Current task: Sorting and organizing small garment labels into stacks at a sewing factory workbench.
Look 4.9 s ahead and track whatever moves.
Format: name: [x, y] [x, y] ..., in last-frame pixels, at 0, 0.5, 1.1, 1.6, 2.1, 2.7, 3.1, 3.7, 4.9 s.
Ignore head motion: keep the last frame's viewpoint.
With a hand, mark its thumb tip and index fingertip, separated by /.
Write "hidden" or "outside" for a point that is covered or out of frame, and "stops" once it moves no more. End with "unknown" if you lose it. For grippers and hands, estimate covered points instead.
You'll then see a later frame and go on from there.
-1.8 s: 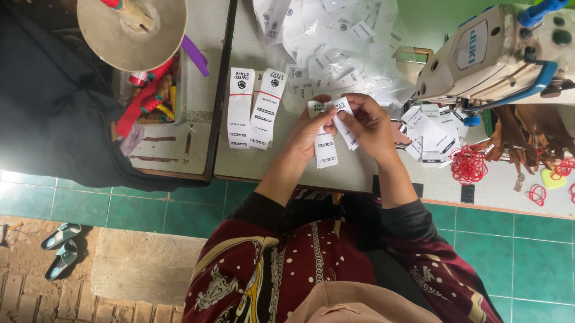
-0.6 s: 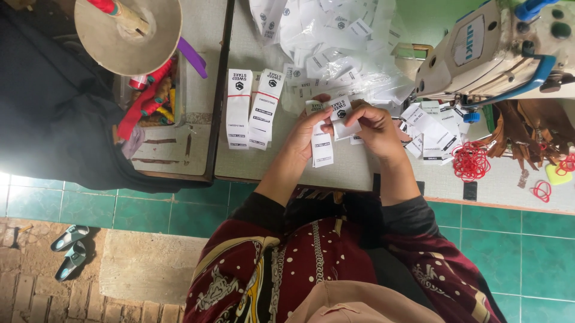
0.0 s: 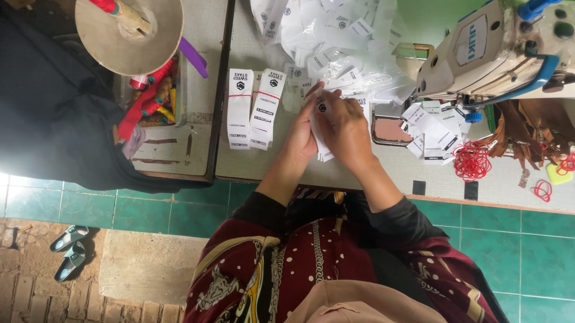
stack of white garment labels: [322, 135] [318, 120] [319, 128] [322, 130] [323, 130] [320, 130] [319, 126] [314, 127] [312, 125]
white printed garment label: [361, 109] [361, 109] [356, 117] [349, 107] [345, 113] [347, 111] [321, 119] hidden hidden
left hand: [313, 94]/[320, 82] [312, 94]/[308, 80] [315, 97]/[313, 87] [337, 109]/[330, 89] [338, 110]/[332, 94] [324, 101]/[327, 90] [308, 93]/[308, 78] [302, 93]/[306, 81] [294, 90]/[304, 74]
right hand: [323, 112]/[326, 90] [319, 147]/[323, 118] [357, 116]/[367, 111] [352, 101]/[351, 92] [344, 106]/[343, 96] [345, 106]/[347, 93] [318, 119]/[326, 102] [369, 116]/[370, 109] [341, 113]/[341, 80]

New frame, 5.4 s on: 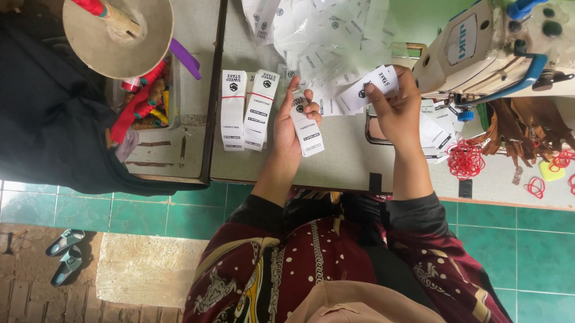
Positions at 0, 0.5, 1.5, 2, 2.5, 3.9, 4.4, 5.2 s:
small bunch of white labels: [367, 90] [366, 132] [366, 140] [366, 140] [366, 140] hidden hidden hidden
white printed garment label: [331, 106] [331, 106] [329, 103] [326, 92] [352, 94] [343, 113] [335, 125] hidden
left hand: [288, 92]/[297, 78] [290, 92]/[299, 79] [290, 93]/[299, 79] [290, 93]/[299, 80] [291, 92]/[299, 80] [296, 94]/[306, 81] [305, 94]/[314, 81] [303, 96]/[310, 88]
right hand: [368, 86]/[377, 77] [353, 107]/[347, 101] [338, 106]/[335, 96] [339, 100]/[341, 88] [366, 86]/[363, 76] [339, 111]/[347, 102] [337, 109]/[341, 109] [362, 131]/[367, 114]

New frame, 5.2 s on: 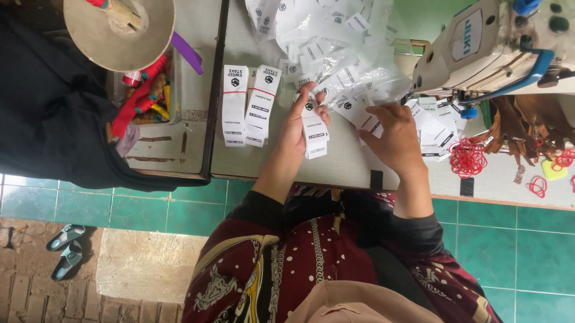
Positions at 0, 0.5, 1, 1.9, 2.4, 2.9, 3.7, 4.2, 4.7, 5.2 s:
white printed garment label: [358, 116] [358, 116] [358, 116] [346, 118] [344, 116] [351, 111] [339, 112] [340, 105] [343, 109] [335, 101]
left hand: [305, 91]/[312, 83] [305, 90]/[314, 84] [310, 92]/[317, 85] [308, 92]/[318, 85] [306, 91]/[315, 84] [322, 98]/[322, 88] [330, 106]/[324, 93] [330, 104]/[324, 92] [332, 107]/[327, 94] [326, 99]/[319, 88]
right hand: [365, 127]/[370, 110] [356, 124]/[360, 110] [372, 110]/[371, 112] [345, 107]/[352, 95] [333, 108]/[347, 91] [351, 93]/[353, 85] [349, 102]/[348, 92] [356, 97]/[355, 89] [351, 101]/[351, 94] [349, 130]/[350, 107]

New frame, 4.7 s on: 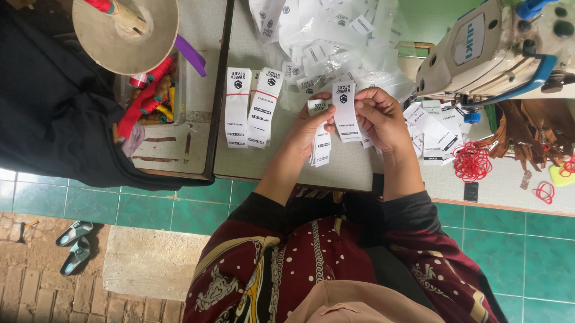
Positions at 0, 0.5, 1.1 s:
right hand: [354, 103]/[355, 96] [352, 132]/[354, 110] [356, 130]/[356, 114]

